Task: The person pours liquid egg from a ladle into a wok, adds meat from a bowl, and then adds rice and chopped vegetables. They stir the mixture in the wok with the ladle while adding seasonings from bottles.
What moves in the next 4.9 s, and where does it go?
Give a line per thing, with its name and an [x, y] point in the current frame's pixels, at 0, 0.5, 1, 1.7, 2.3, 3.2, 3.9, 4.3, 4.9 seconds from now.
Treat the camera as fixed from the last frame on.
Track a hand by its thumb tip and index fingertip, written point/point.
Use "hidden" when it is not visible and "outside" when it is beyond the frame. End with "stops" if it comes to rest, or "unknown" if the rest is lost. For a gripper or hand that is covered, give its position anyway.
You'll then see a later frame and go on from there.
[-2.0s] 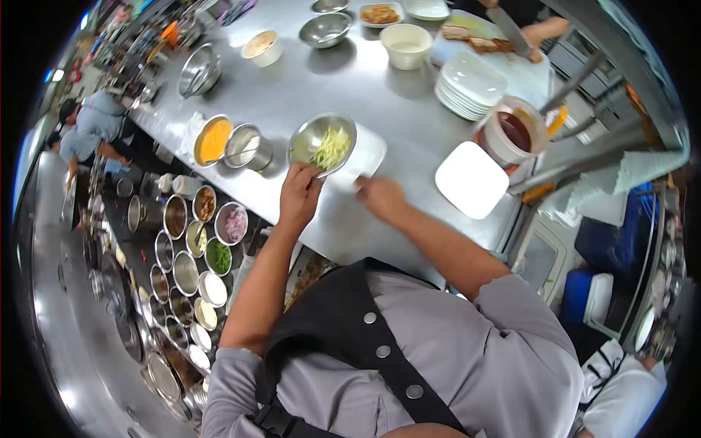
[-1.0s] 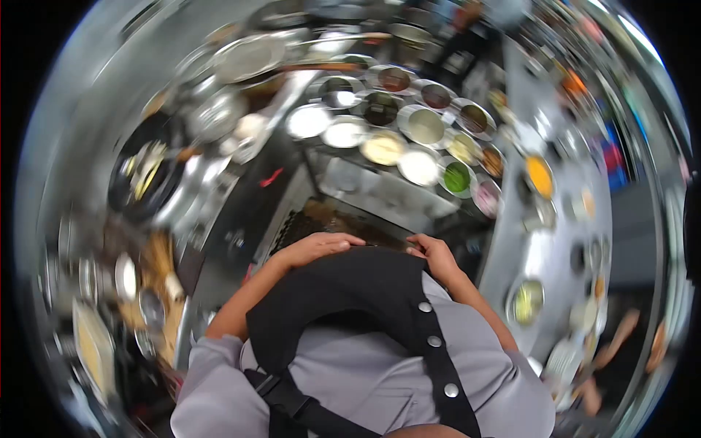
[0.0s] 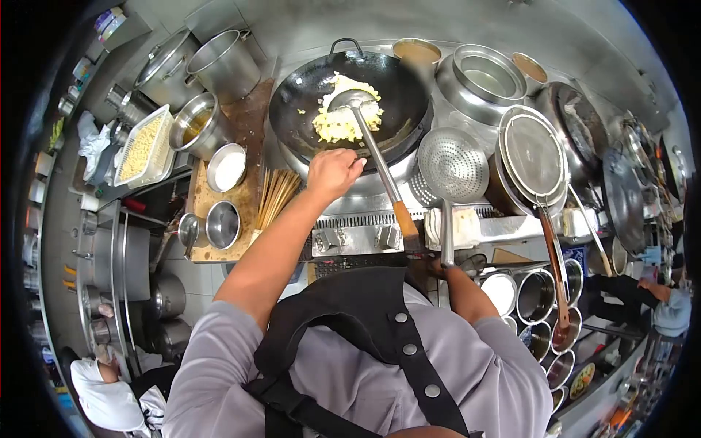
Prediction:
black wok: [349, 107] [350, 106] [350, 105] [347, 103] [340, 123] [343, 117] [346, 107] stops
steel ladle with wooden handle: [377, 157] [377, 157] [377, 157] [371, 146] [384, 149] [379, 148] [383, 109] [387, 102] [370, 124]
left hand: [362, 162]/[351, 164] [361, 161]/[350, 163] [362, 162]/[349, 165] [360, 161]/[348, 166] [354, 211]/[339, 215] [349, 191]/[335, 195] [345, 162]/[332, 166] stops
right hand: [424, 262]/[423, 253] [412, 258]/[411, 252] [414, 246]/[416, 243] [385, 227]/[399, 192] [410, 234]/[413, 204] [416, 234]/[415, 201] [366, 174]/[377, 151] [388, 159]/[392, 140] [371, 174]/[375, 161]

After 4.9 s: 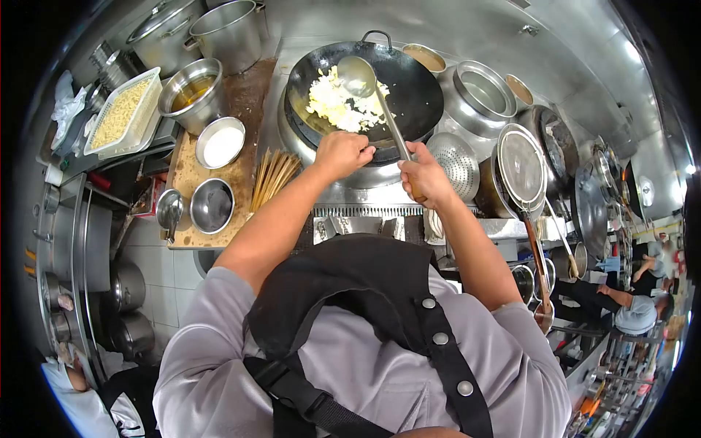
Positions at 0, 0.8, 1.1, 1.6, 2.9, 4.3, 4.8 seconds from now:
steel ladle with wooden handle: [389, 118] [392, 104] [394, 102] [377, 109] [418, 145] [406, 106] [420, 148]
left hand: [373, 150]/[358, 152] [373, 149]/[357, 151] [373, 151]/[358, 152] [372, 151]/[358, 153] [373, 149]/[357, 151] [370, 151]/[356, 151] [379, 166]/[361, 170]
right hand: [402, 164]/[402, 153] [406, 139]/[406, 131] [403, 132]/[404, 125] [391, 141]/[392, 132] [446, 188]/[441, 177] [413, 136]/[415, 128] [469, 224]/[462, 189]

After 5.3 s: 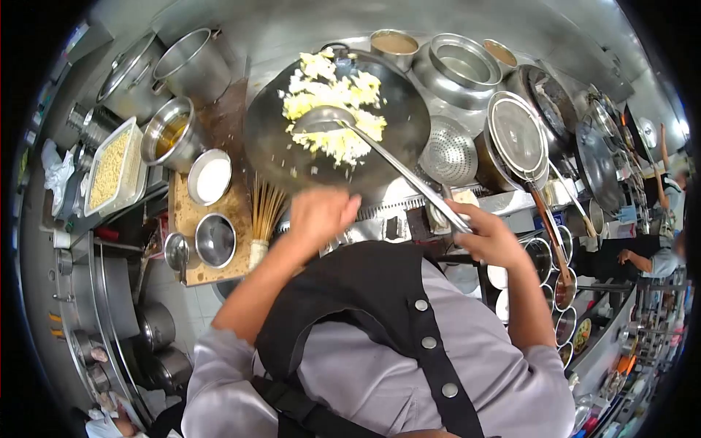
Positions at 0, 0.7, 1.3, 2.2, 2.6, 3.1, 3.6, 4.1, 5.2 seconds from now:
black wok: [337, 123] [337, 110] [336, 135] [331, 100] stops
steel ladle with wooden handle: [392, 161] [376, 143] [398, 146] [375, 122] [361, 121] [367, 81] [346, 62] [335, 51] [367, 61]
left hand: [359, 202]/[339, 210] [366, 185]/[348, 192] [361, 221]/[343, 227] [358, 153]/[342, 159] [356, 154]/[341, 160] stops
right hand: [455, 236]/[446, 198] [423, 209]/[417, 178] [448, 223]/[443, 187] [383, 159]/[388, 142] [377, 158]/[378, 139] [431, 52]/[394, 65] outside outside outside

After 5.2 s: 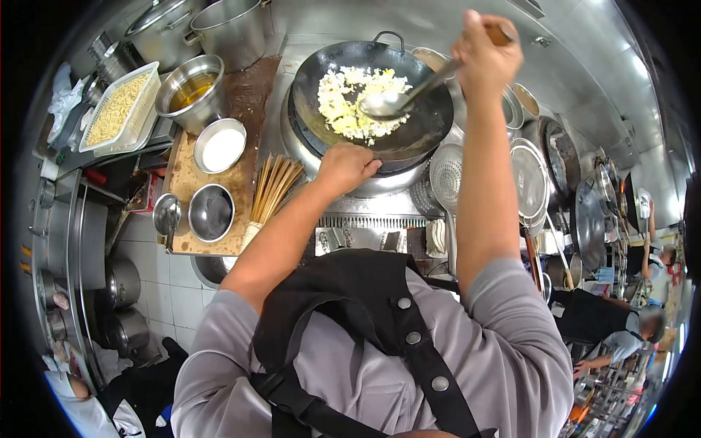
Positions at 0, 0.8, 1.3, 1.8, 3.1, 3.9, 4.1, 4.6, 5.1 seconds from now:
steel ladle with wooden handle: [430, 82] [456, 87] [433, 74] [426, 77] [383, 80] [436, 108] [424, 114] [402, 95] [402, 78]
right hand: [458, 17]/[464, 27] [505, 38]/[506, 47] [469, 17]/[475, 26] [477, 31]/[481, 40] [407, 21]/[418, 35] [480, 58]/[485, 70] [480, 59]/[484, 70] [428, 48]/[434, 59] [446, 19]/[453, 33]

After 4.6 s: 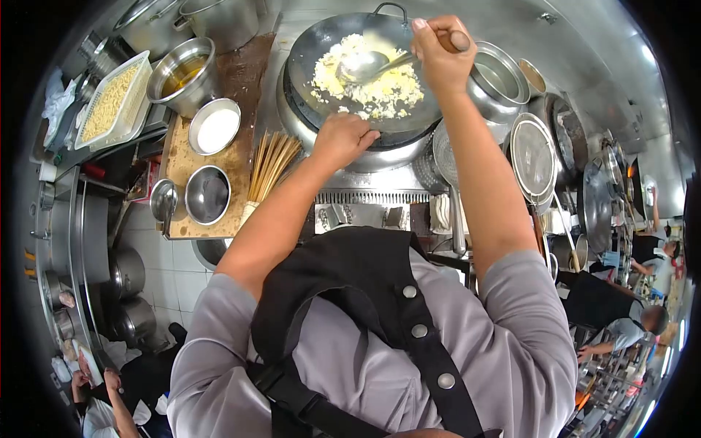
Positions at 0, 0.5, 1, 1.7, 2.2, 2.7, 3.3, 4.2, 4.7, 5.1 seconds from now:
black wok: [370, 74] [369, 73] [370, 71] [373, 72] [374, 74] [369, 74] [371, 73] [373, 93] [372, 85] [368, 83]
steel ladle with wooden handle: [399, 61] [399, 45] [405, 29] [449, 60] [441, 69] [404, 41] [420, 45] [443, 86] [422, 73] [422, 71]
left hand: [377, 136]/[359, 137] [378, 135]/[360, 136] [378, 137]/[360, 137] [377, 136]/[359, 135] [378, 136]/[361, 137] [377, 135]/[360, 136] [377, 136]/[359, 136] [390, 159]/[372, 163] [382, 164]/[361, 166] [383, 166]/[361, 166]
right hand: [425, 13]/[432, 23] outside outside [488, 9]/[495, 20] [464, 16]/[474, 27] outside outside/[457, 2] [499, 2]/[503, 13] outside/[486, 9] outside/[463, 3]

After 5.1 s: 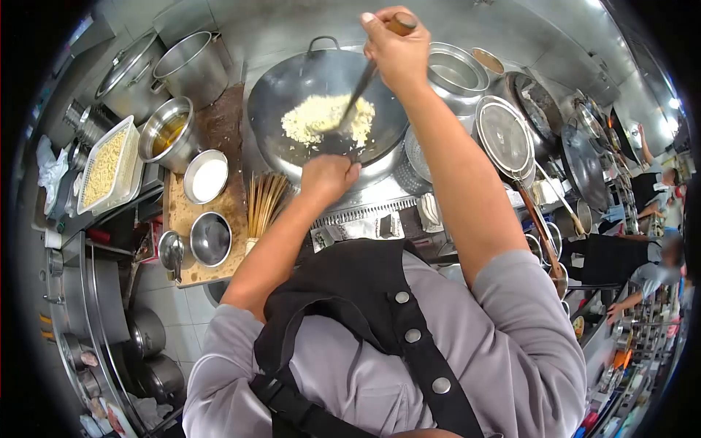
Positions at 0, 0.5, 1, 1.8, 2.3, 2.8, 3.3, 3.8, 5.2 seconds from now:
black wok: [329, 108] [326, 123] [326, 132] [325, 134] [327, 117] [326, 110] [326, 121] [326, 126] [326, 96]
steel ladle with wooden handle: [363, 84] [365, 62] [380, 57] [381, 61] [374, 77] [353, 84] [361, 65] [377, 48] [355, 52]
left hand: [359, 178]/[340, 184] [358, 202]/[339, 208] [357, 217]/[339, 221] [359, 216]/[340, 218] [355, 185]/[336, 191] [358, 176]/[341, 183] [361, 199]/[340, 203] [358, 205]/[339, 210] [347, 155]/[333, 159]
right hand: [370, 12]/[380, 15] outside outside outside outside outside/[371, 8] outside/[378, 2] outside outside

